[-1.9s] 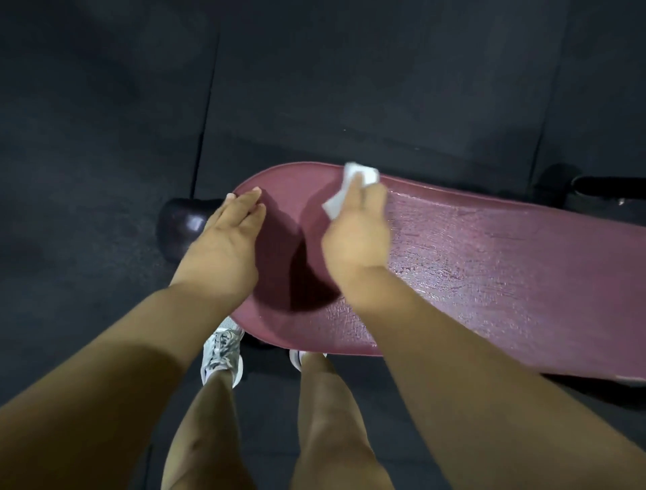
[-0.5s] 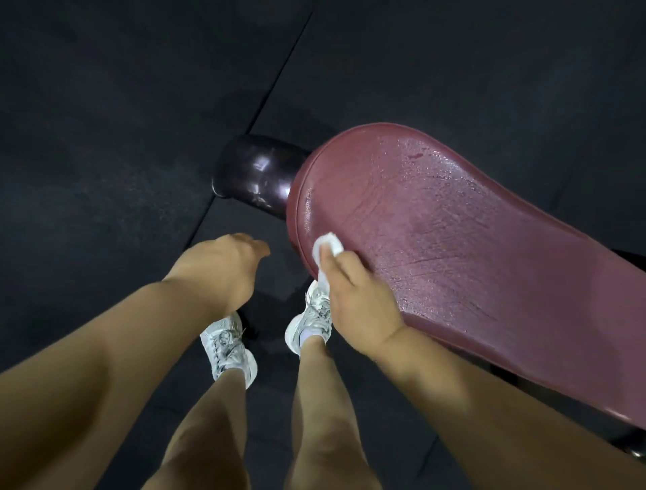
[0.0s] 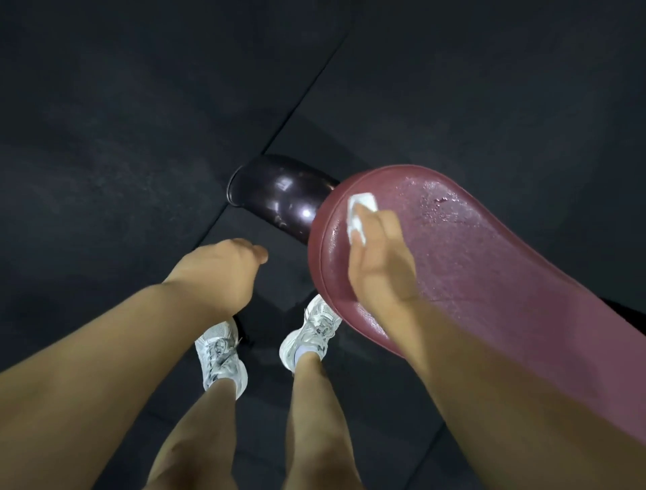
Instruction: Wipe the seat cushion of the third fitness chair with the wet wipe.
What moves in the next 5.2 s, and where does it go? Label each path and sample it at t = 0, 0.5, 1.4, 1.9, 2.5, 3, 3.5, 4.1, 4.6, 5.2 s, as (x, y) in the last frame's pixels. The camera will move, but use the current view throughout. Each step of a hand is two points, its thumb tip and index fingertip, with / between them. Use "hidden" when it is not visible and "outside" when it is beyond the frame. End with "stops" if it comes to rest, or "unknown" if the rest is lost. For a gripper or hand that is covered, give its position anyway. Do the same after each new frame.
white wet wipe: (359, 212) (378, 193) (405, 165) (446, 184) (503, 230) (552, 269) (622, 328) (645, 342) outside outside
left hand: (234, 269)/(266, 251) (220, 262)/(243, 245) (333, 207)/(357, 184) (372, 199)/(406, 167) (463, 227)/(486, 200) (532, 267)/(551, 237) (574, 303)/(586, 276) (608, 309)/(627, 302) (622, 325)/(629, 321) outside
right hand: (343, 229)/(335, 221) (308, 198)/(310, 198) (414, 154)/(409, 165) (467, 179)/(454, 184) (521, 237)/(504, 233) (564, 273)/(552, 272) (632, 335)/(623, 329) outside/(645, 346) outside outside/(645, 346)

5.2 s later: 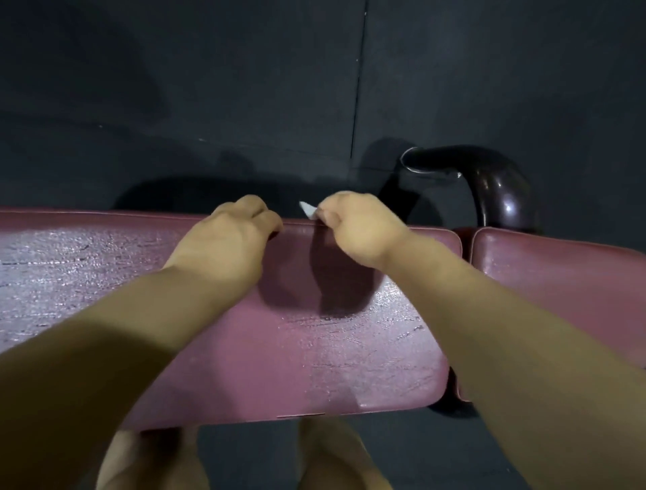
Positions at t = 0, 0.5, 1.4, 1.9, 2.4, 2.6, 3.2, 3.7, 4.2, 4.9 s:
white wet wipe: (310, 211) (398, 221) (461, 222) (536, 230) (619, 242) (640, 261) (638, 362) (637, 370) (641, 377) (550, 397)
left hand: (245, 244)/(278, 220) (335, 259)/(363, 218) (431, 240)/(462, 212) (501, 245)/(545, 216) (575, 258)/(610, 234) (616, 270)/outside (614, 281)/outside (597, 329)/(638, 316) (576, 346)/(623, 326) (522, 350)/(551, 341)
right hand: (330, 215)/(321, 221) (420, 220)/(404, 219) (483, 231)/(454, 219) (558, 243)/(525, 225) (643, 257)/(614, 242) outside/(635, 272) outside/(629, 328) (624, 378)/(636, 353) (627, 377)/outside (542, 397)/(571, 401)

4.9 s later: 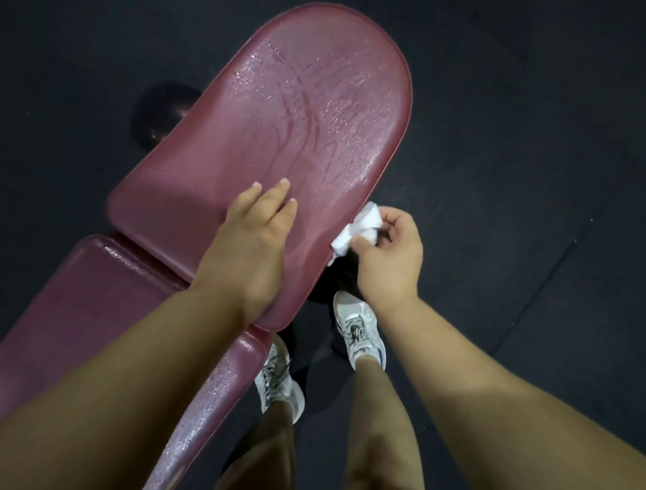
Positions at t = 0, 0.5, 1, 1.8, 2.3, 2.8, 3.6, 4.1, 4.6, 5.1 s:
white wet wipe: (358, 229) (324, 282) (291, 331) (206, 449) (189, 480) outside outside outside outside outside
left hand: (252, 242)/(285, 195) (240, 277)/(281, 235) (212, 336)/(248, 285) (142, 479)/(174, 415) outside/(106, 482) outside outside outside outside outside
right hand: (360, 234)/(369, 214) (332, 267)/(324, 276) (294, 328)/(291, 335) (214, 437)/(210, 446) (188, 465)/(200, 473) outside outside outside outside outside

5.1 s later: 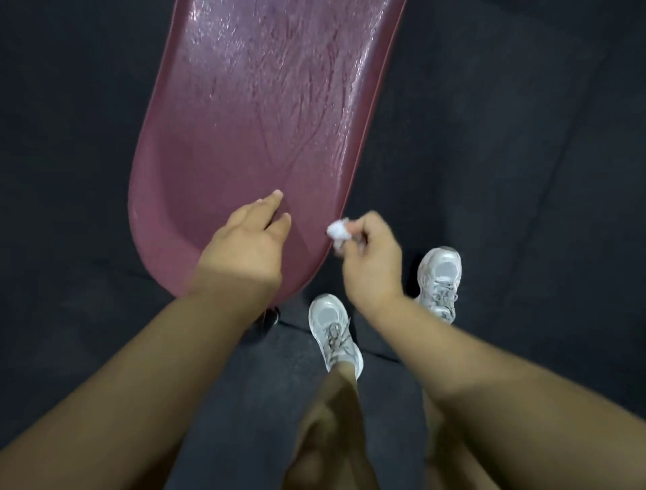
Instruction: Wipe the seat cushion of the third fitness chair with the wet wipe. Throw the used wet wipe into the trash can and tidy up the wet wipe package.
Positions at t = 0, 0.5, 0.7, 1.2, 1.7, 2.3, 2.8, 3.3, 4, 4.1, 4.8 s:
white wet wipe: (340, 233) (333, 255) (316, 279) (283, 309) (257, 311) (163, 281) (217, 331) outside hidden hidden hidden
left hand: (263, 240)/(288, 193) (221, 313)/(260, 245) (225, 313)/(259, 245) (218, 307)/(256, 256) (130, 362)/(163, 325) (75, 377)/(119, 343) (73, 415)/(108, 392) outside unknown
right hand: (354, 240)/(343, 233) (343, 260)/(335, 258) (327, 280)/(317, 281) (298, 304)/(287, 311) (268, 309)/(255, 317) (178, 312)/(198, 309) (271, 349)/(266, 332) outside/(389, 456) unknown

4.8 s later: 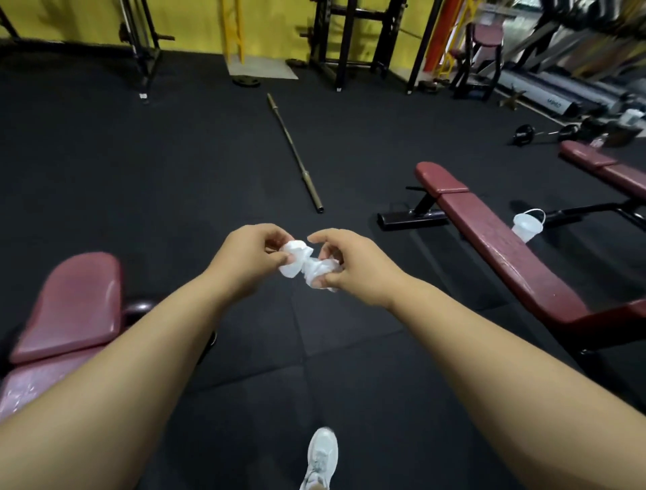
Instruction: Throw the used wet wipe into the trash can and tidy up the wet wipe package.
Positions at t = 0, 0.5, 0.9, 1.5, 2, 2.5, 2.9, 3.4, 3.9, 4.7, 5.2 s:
white wet wipe: (309, 266) (355, 158) (362, 122) (401, 101) (418, 95) (425, 89) (438, 96) (461, 97) (485, 98) (542, 121) (557, 149)
left hand: (292, 258)/(297, 249) (357, 141)/(346, 134) (329, 106)/(325, 106) (366, 80)/(361, 79) (381, 75)/(377, 74) (392, 70)/(389, 69) (411, 73)/(409, 72) (446, 80)/(444, 79) (483, 85)/(483, 85) (544, 113)/(545, 113) (565, 142)/(565, 143)
right hand: (313, 282)/(306, 238) (357, 152)/(357, 146) (363, 115)/(361, 108) (402, 91)/(403, 86) (417, 87)/(421, 84) (425, 83)/(428, 82) (440, 92)/(442, 93) (464, 95)/(465, 98) (485, 101)/(489, 104) (541, 126)/(543, 128) (554, 153)/(555, 155)

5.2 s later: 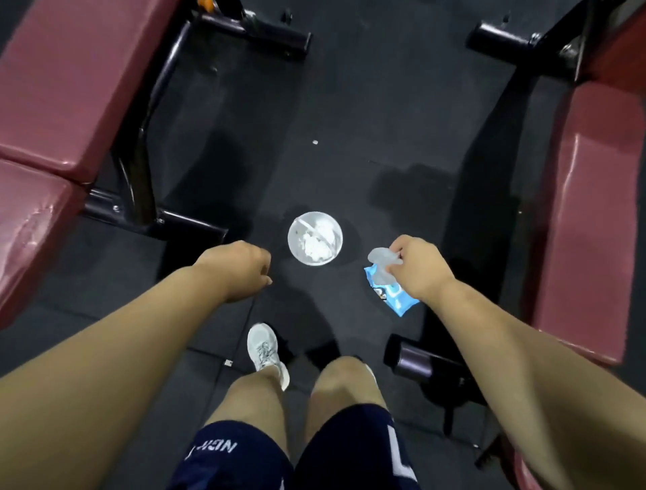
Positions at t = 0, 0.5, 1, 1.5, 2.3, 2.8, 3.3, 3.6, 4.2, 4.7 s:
white wet wipe: (384, 265) (345, 232) (318, 242) hidden hidden hidden hidden hidden hidden hidden
blue wet wipe package: (392, 290) (392, 290) (392, 290) (392, 290) (389, 282) (388, 283) (385, 287) (383, 289) (385, 253) (380, 244)
left hand: (272, 278)/(263, 276) (298, 248)/(293, 249) (327, 226)/(323, 229) (376, 250)/(370, 250) (373, 278)/(385, 270) (373, 277)/(384, 269) (371, 274)/(378, 273) (374, 271)/(378, 269) (342, 240)/(342, 231) (323, 236)/(320, 234)
right hand: (394, 266)/(393, 259) (354, 234)/(350, 228) (353, 239)/(353, 234) (398, 282)/(400, 281) (396, 281)/(399, 274) (384, 287)/(384, 282) (385, 286)/(399, 280) (383, 289)/(391, 284) (389, 252)/(394, 243) (384, 240)/(386, 229)

